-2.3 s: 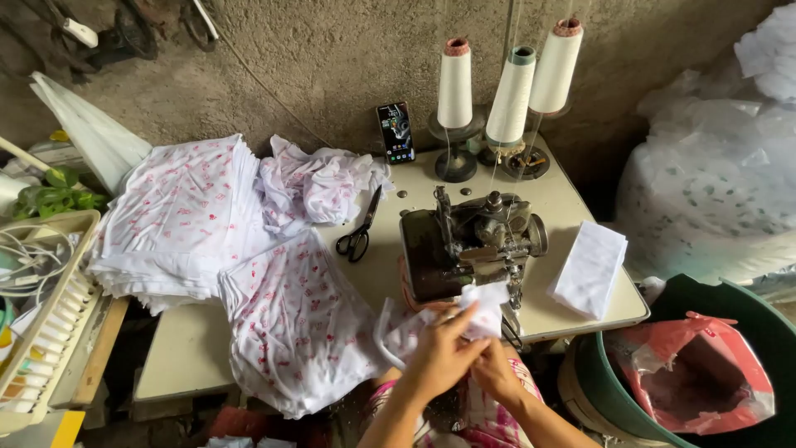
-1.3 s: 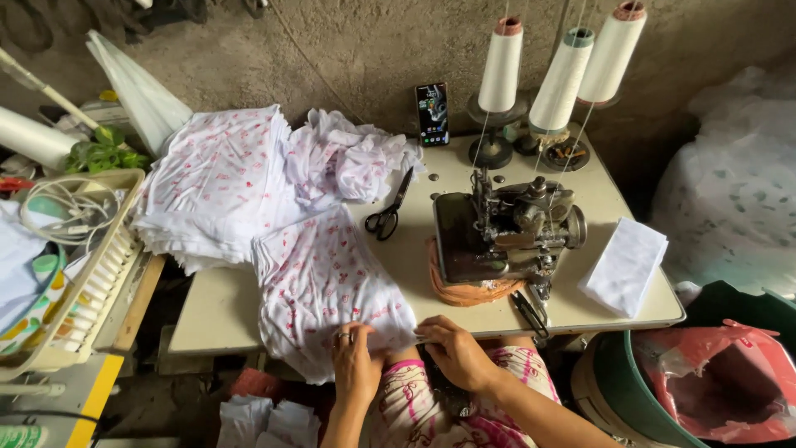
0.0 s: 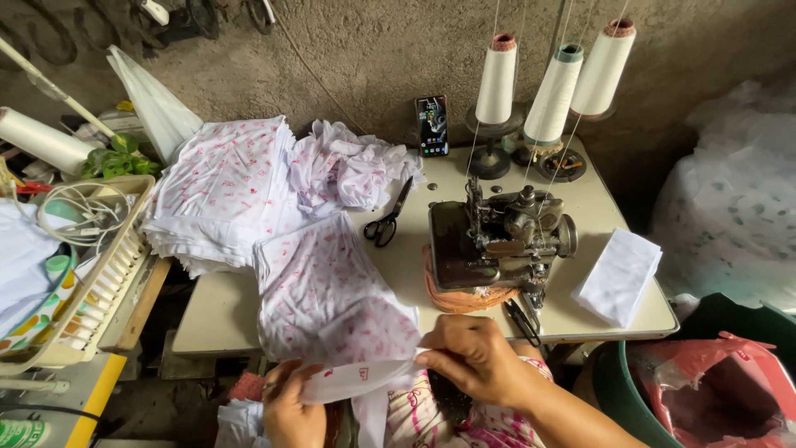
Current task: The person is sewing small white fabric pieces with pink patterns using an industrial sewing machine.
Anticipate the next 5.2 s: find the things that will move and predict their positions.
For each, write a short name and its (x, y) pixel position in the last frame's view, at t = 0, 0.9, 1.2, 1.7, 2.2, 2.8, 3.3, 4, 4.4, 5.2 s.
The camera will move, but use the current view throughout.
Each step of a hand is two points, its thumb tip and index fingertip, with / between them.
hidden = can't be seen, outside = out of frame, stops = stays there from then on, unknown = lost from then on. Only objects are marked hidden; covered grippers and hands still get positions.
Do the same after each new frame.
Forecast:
white fabric piece with pink print: (361, 348) (397, 309) (398, 311) (394, 309) (391, 309) (377, 314) (378, 312) (402, 317) stops
left hand: (314, 380)/(319, 368) (464, 263)/(464, 265) (490, 300)/(483, 267) (506, 303)/(488, 267) (444, 281)/(451, 268) (456, 306)/(455, 298) (455, 307)/(448, 310) (466, 270)/(459, 260) (492, 302)/(482, 268) (507, 297)/(489, 265)
right hand: (419, 362)/(421, 356) (466, 343)/(455, 339) (471, 347)/(462, 347) (561, 314)/(558, 308) (493, 332)/(492, 327) (464, 339)/(472, 337) (458, 339)/(471, 325) (478, 336)/(472, 331) (475, 358)/(474, 353) (525, 344)/(522, 325)

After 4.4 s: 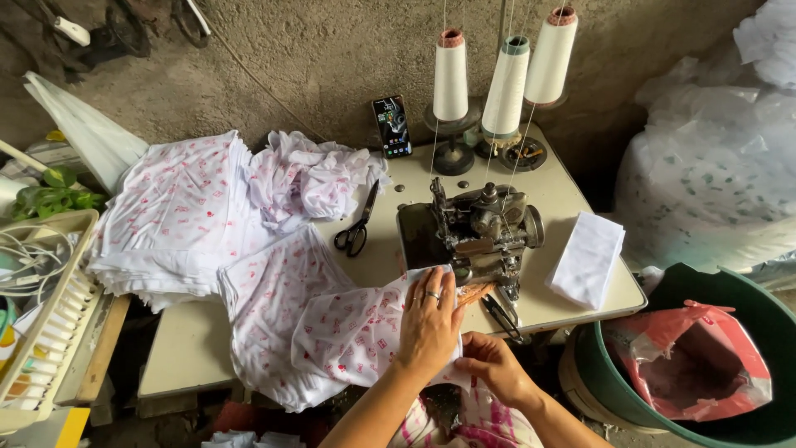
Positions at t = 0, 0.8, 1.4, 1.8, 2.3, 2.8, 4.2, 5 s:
plain white fabric strip: hidden hidden (584, 253) (587, 252) (589, 252) (653, 242) (434, 347) (450, 328)
left hand: (464, 304)/(450, 271) (477, 298)/(457, 267) (548, 292)/(543, 277) (559, 281)/(556, 271) (568, 278)/(564, 272) (575, 301)/(566, 290) (459, 321)/(454, 319) (424, 278)/(402, 288)
right hand: (453, 364)/(451, 358) (501, 341)/(497, 323) (566, 281)/(568, 279) (578, 280)/(574, 278) (579, 281)/(575, 278) (701, 249)/(701, 239) (448, 347)/(443, 337) (486, 384)/(473, 375)

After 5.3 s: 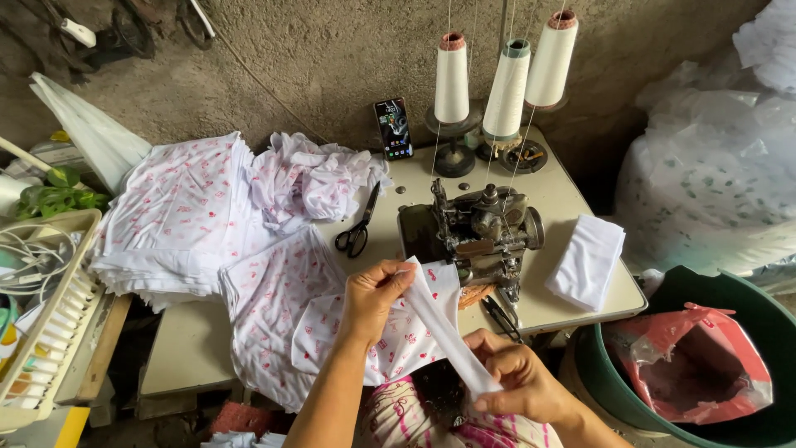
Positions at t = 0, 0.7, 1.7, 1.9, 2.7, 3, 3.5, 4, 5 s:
white fabric piece with pink print: (386, 332) (386, 332) (370, 330) (366, 330) (365, 332) (363, 330) (364, 332) (370, 330) (361, 330)
plain white fabric strip: (445, 330) (445, 321) (459, 325) (455, 331) (457, 359) (457, 347) (451, 325) (447, 320) (453, 330)
left hand: (411, 276)/(411, 266) (419, 260)/(414, 256) (443, 258)/(435, 252) (443, 268)/(434, 259) (476, 301)/(454, 267) (467, 297)/(458, 267) (460, 317)/(460, 318) (469, 367)/(471, 377) (416, 319)/(456, 282)
right hand: (474, 408)/(488, 403) (476, 389)/(473, 388) (473, 382)/(481, 387) (467, 399)/(468, 388) (463, 396)/(461, 384) (464, 385)/(470, 381) (464, 388)/(465, 379) (452, 329)/(444, 326) (460, 360)/(461, 342)

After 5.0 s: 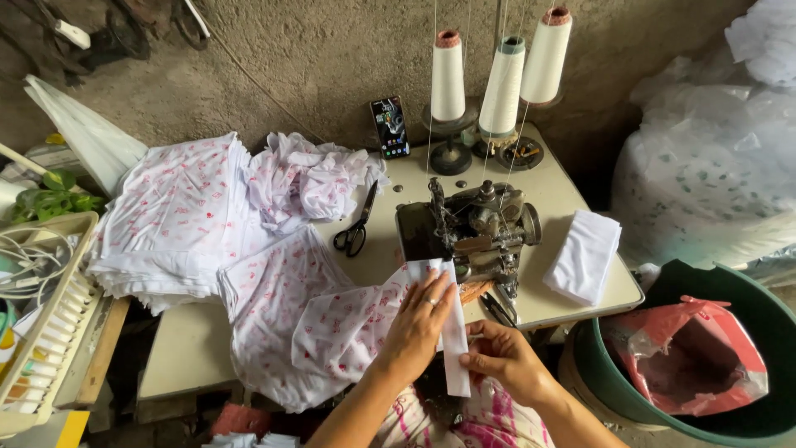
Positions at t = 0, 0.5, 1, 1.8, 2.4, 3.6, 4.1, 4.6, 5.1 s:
white fabric piece with pink print: (363, 330) (362, 330) (364, 323) (367, 312) (367, 313) (368, 306) (362, 310) (350, 328) (360, 325)
plain white fabric strip: (454, 330) (448, 313) (446, 299) (437, 268) (435, 252) (424, 236) (414, 230) (391, 284) (446, 319)
left hand: (417, 319)/(456, 282) (450, 303)/(452, 279) (449, 301)/(454, 277) (451, 305)/(453, 275) (447, 293)/(456, 281) (453, 288)/(455, 274) (437, 260)/(438, 255) (432, 282)/(433, 293) (409, 304)/(408, 289)
right hand: (462, 359)/(462, 342) (476, 313)/(458, 301) (467, 303)/(454, 289) (470, 304)/(454, 289) (469, 305)/(455, 293) (474, 306)/(462, 295) (483, 327)/(476, 313) (459, 345)/(452, 332) (440, 337)/(441, 347)

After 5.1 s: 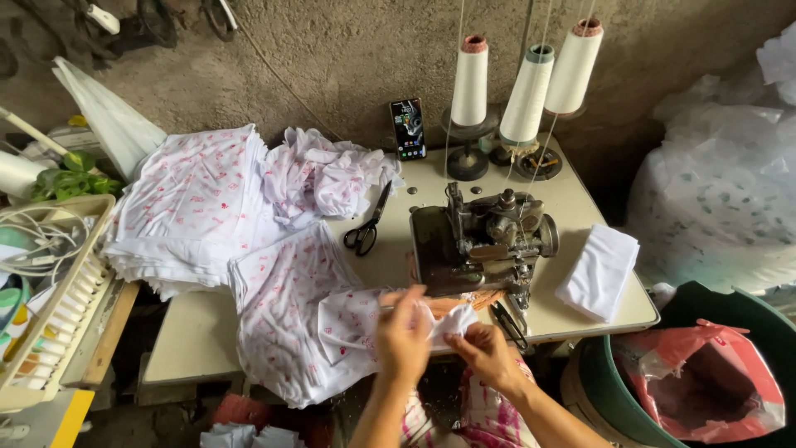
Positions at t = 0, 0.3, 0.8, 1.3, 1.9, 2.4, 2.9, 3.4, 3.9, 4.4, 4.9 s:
white fabric piece with pink print: (367, 321) (375, 332) (386, 337) (420, 386) (390, 337) (375, 327) (387, 324) (392, 334) stops
plain white fabric strip: (453, 321) (423, 370) hidden hidden (309, 332) (308, 327) (311, 324) (310, 330) stops
plain white fabric strip: hidden hidden hidden hidden hidden hidden (601, 260) (599, 263) (611, 280) (572, 333) (454, 330)
left hand: (421, 305)/(421, 290) (324, 308)/(324, 308) (440, 355)/(435, 356) (328, 356)/(336, 350) (450, 275)/(436, 264) (483, 302)/(465, 268) (487, 310)/(476, 283) (563, 294)/(559, 285) (562, 294)/(568, 295) (590, 358)/(579, 314) (458, 299)/(458, 307)
right hand: (449, 340)/(449, 350) (421, 395)/(409, 384) (438, 370)/(439, 358) (479, 376)/(461, 365) (447, 351)/(440, 349) (454, 362)/(448, 364) (571, 296)/(571, 292) (571, 292)/(575, 290) (633, 265)/(640, 268) (567, 333)/(548, 313) (467, 361)/(461, 357)

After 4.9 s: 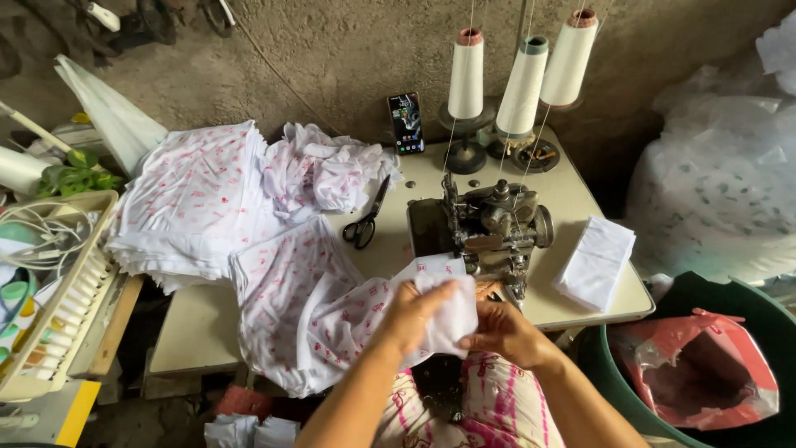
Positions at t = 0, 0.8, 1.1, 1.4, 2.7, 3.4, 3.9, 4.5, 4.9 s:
white fabric piece with pink print: (361, 321) (361, 321) (361, 321) (361, 321) (374, 313) (374, 308) (378, 303) stops
plain white fabric strip: (448, 314) (464, 325) (453, 307) (460, 311) (470, 341) (459, 307) (450, 284) (448, 254) (441, 242)
left hand: (452, 285)/(453, 293) (440, 285)/(429, 283) (422, 258)/(423, 249) (440, 251)/(437, 248) (480, 291)/(465, 257) (461, 299)/(465, 280) (459, 287)/(462, 274) (452, 283)/(460, 275) (460, 296)/(461, 276)
right hand: (460, 344)/(455, 340) (487, 384)/(492, 391) (477, 370)/(483, 372) (483, 370)/(478, 372) (475, 371)/(477, 376) (478, 308)/(464, 295) (475, 297)/(464, 280) stops

